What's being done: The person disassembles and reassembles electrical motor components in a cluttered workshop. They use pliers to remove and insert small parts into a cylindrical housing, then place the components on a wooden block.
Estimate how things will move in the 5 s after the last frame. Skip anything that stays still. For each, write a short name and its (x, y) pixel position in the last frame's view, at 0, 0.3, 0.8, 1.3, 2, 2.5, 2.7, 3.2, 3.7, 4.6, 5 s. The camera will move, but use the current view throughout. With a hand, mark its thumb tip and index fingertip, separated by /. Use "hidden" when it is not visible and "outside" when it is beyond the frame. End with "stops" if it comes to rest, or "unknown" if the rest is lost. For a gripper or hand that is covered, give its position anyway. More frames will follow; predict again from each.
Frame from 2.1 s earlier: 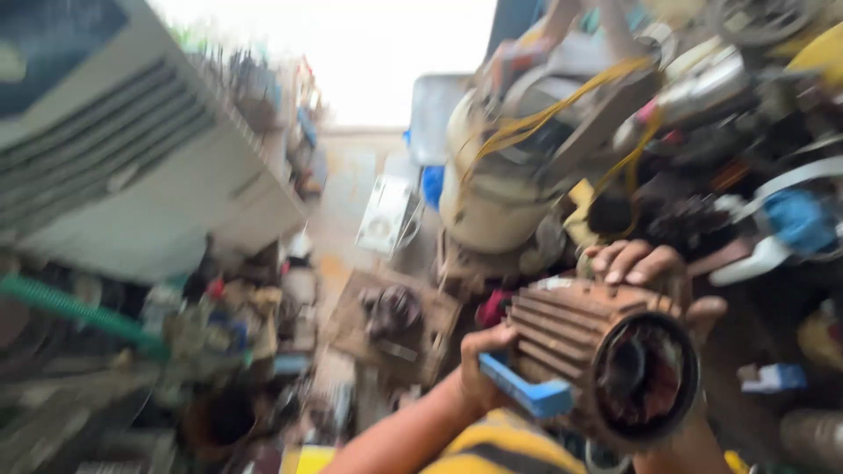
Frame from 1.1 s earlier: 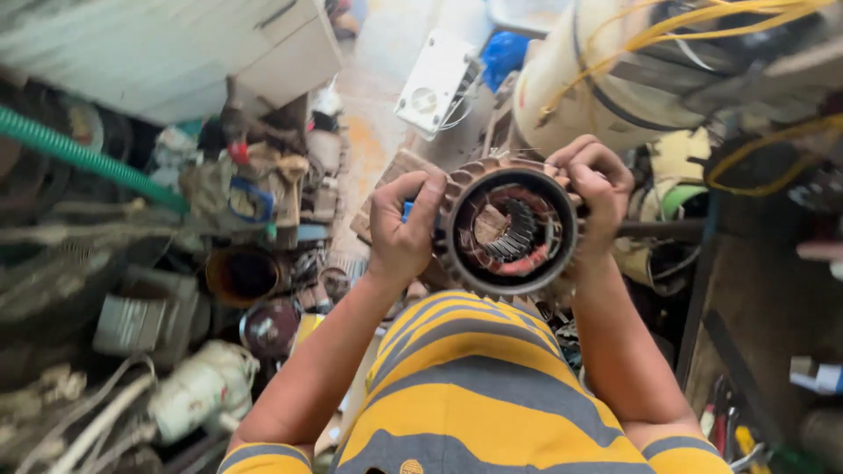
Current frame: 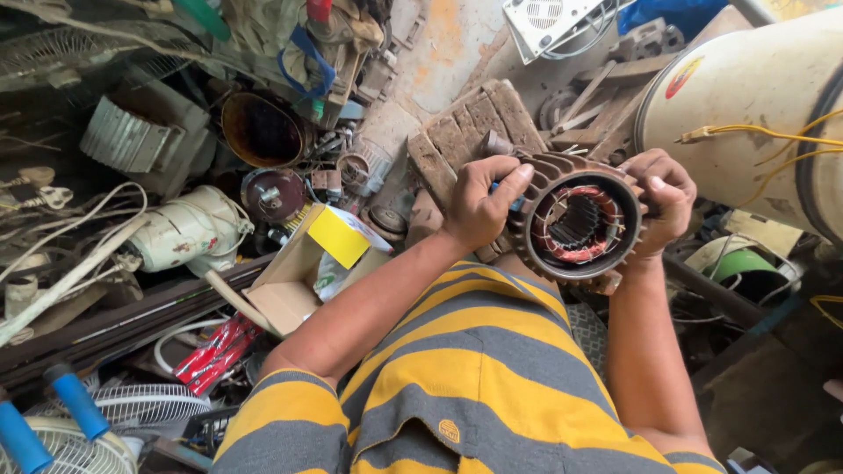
finned motor housing with copper windings and blue handle: (576, 217) (570, 220) (549, 224) (546, 214) (554, 195) (560, 191) (552, 196) (543, 189) (537, 190) (524, 191) (529, 186)
left hand: (525, 169)/(513, 192) (519, 173)/(507, 196) (503, 183)/(486, 204) (501, 191)/(482, 207) (510, 177)/(485, 190) (518, 166)/(490, 181) (512, 166)/(485, 182) (502, 163)/(488, 178) (499, 164)/(480, 181) (487, 167)/(469, 179) (487, 164)/(471, 176)
right hand: (661, 187)/(643, 199) (653, 194)/(635, 197) (629, 200)/(619, 205) (621, 205)/(613, 211) (631, 192)/(625, 206) (645, 190)/(633, 202) (631, 187)/(623, 200) (617, 179)/(607, 188) (606, 179)/(599, 188) (584, 179)/(577, 186) (595, 167)/(590, 167)

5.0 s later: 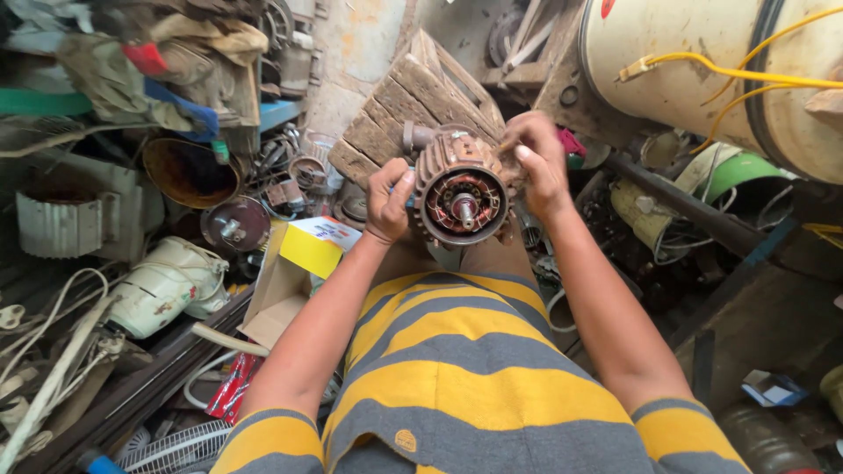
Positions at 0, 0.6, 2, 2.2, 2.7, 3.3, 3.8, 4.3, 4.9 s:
finned motor housing with copper windings and blue handle: (461, 188) (463, 180) (519, 224) (470, 202) (446, 199) (443, 203) (442, 206) (447, 205) (412, 200)
cast iron pump head with rotor shaft: (428, 137) (406, 146) (462, 191) (416, 167) (385, 176) (379, 176) (380, 173) (389, 160) (362, 155)
left hand: (411, 173)/(400, 189) (388, 117)/(402, 127) (480, 158)/(440, 176) (416, 129)/(391, 165) (368, 121)/(370, 147) (355, 121)/(361, 140) (389, 127)/(361, 151) (384, 122)/(385, 164) (341, 133)/(352, 145)
right hand: (523, 154)/(521, 149) (473, 190)/(497, 212) (557, 236)/(548, 228) (509, 216)/(501, 221) (479, 211)/(472, 225) (483, 201)/(467, 225) (489, 209)/(482, 230) (493, 230)/(503, 253) (415, 228)/(437, 251)

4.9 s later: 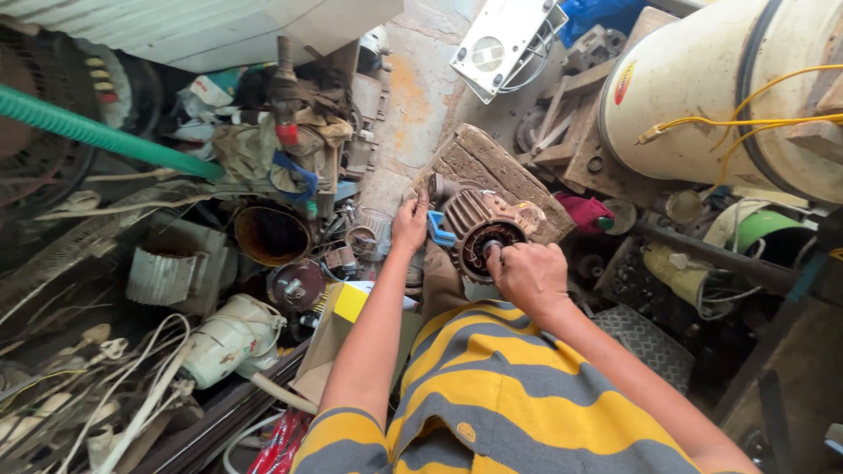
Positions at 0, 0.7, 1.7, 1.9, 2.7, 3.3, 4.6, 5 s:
finned motor housing with copper windings and blue handle: (485, 230) (495, 235) (464, 250) (463, 256) (490, 238) (492, 219) stops
open cardboard box with yellow flap: (345, 336) (345, 336) (345, 336) (345, 336) (345, 336) (345, 336) (372, 326) (378, 332)
left hand: (428, 179)/(429, 193) (445, 226)/(425, 200) (438, 168)/(456, 186) (434, 170)/(448, 186) (383, 258)/(376, 261) (443, 397)/(436, 399) (356, 385)/(357, 392) (352, 376)/(359, 380)
right hand: (493, 248)/(511, 270) (494, 249)/(521, 256) (524, 181)/(482, 189) (547, 203)/(514, 199) (512, 280)/(513, 230) (549, 250)/(560, 196) (384, 347)/(388, 326) (329, 348)/(331, 331)

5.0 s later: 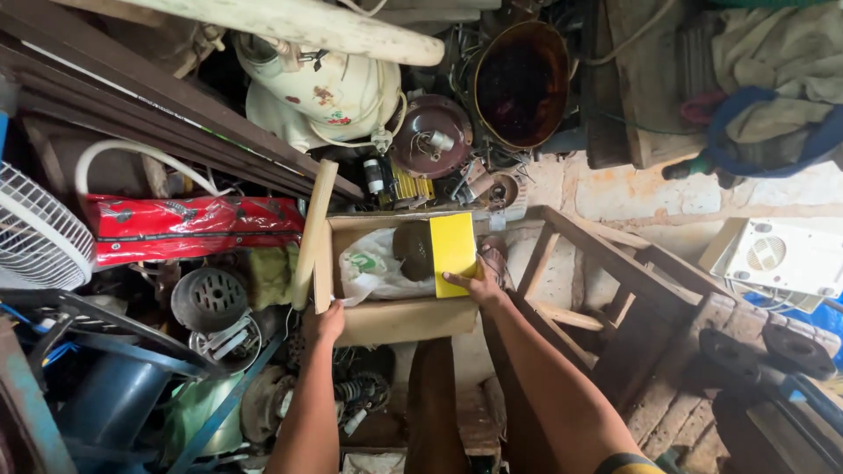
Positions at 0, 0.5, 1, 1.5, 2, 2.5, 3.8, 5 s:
open cardboard box with yellow flap: (399, 270) (505, 240) (505, 105) (551, 136) stops
grey cable with metal clips and thin wire: hidden hidden hidden hidden (448, 211) (461, 186) (476, 301) hidden
left hand: (348, 280)/(336, 285) (427, 285)/(421, 265) (470, 142)/(389, 89) (433, 220)/(377, 168) (412, 262)/(403, 248) (433, 178)/(416, 182) (492, 310)/(485, 304) (517, 349)/(521, 334)
right hand: (422, 258)/(427, 237) (597, 276)/(636, 208) (654, 131)/(727, 68) (467, 226)/(467, 223) (451, 168)/(449, 162) (451, 167)/(450, 171) (493, 319)/(489, 307) (442, 191)/(443, 195)

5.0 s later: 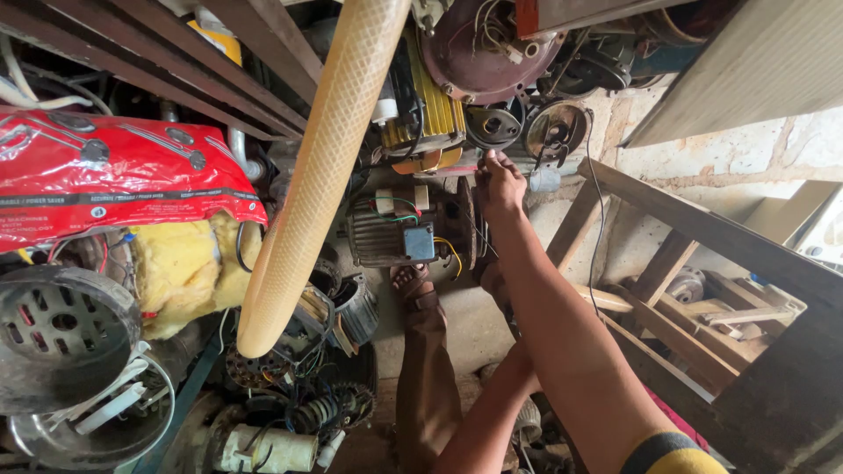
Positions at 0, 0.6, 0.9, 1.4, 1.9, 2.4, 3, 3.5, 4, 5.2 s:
round black motor end cover: (494, 124) (510, 155) (557, 196) outside outside outside outside outside outside outside
grey cable with metal clips and thin wire: hidden (520, 314) (528, 314) (558, 383) (612, 429) outside outside outside outside outside
small black block component: hidden (509, 140) (558, 181) outside outside outside outside outside outside outside
left hand: (599, 366)/(594, 340) (613, 375)/(600, 338) (616, 367)/(608, 350) (666, 456)/(630, 427) outside outside outside outside outside outside
right hand: (486, 122)/(487, 128) (512, 172)/(511, 166) (557, 222)/(549, 211) outside outside outside outside outside outside outside

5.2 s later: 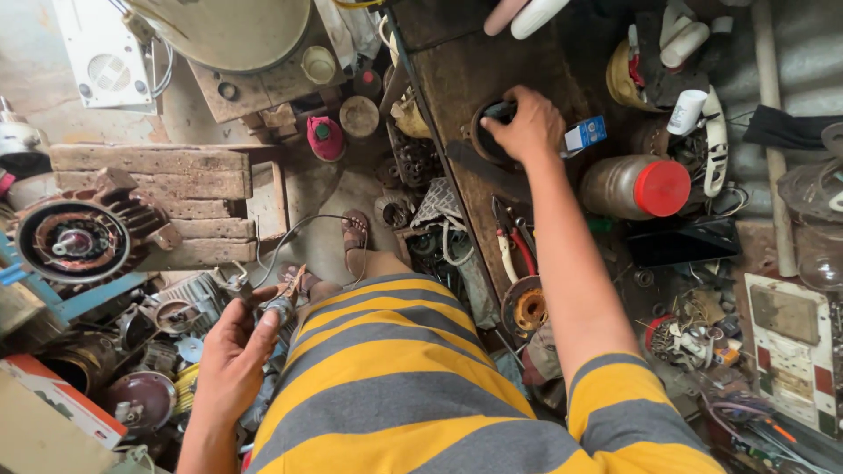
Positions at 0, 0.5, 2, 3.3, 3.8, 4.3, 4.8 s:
grey cable with metal clips and thin wire: (270, 305) (271, 317) (288, 295) (558, 168) (611, 30) (598, 26) (598, 26)
small black block component: (498, 113) (525, 85) (508, 67) (508, 67) (508, 67) (508, 67) hidden
left hand: (273, 315)/(278, 292) (269, 326)/(272, 304) (293, 306)/(295, 287) (507, 217)/(486, 114) (243, 278)/(252, 249) (182, 295)/(200, 270) (230, 285)/(246, 266)
right hand: (483, 122)/(507, 99) (521, 58)/(528, 83) (490, 141)/(521, 129) (554, 132)/(541, 141) (553, 33)/(574, 55) (511, 91)/(554, 63) (487, 123)/(515, 103)

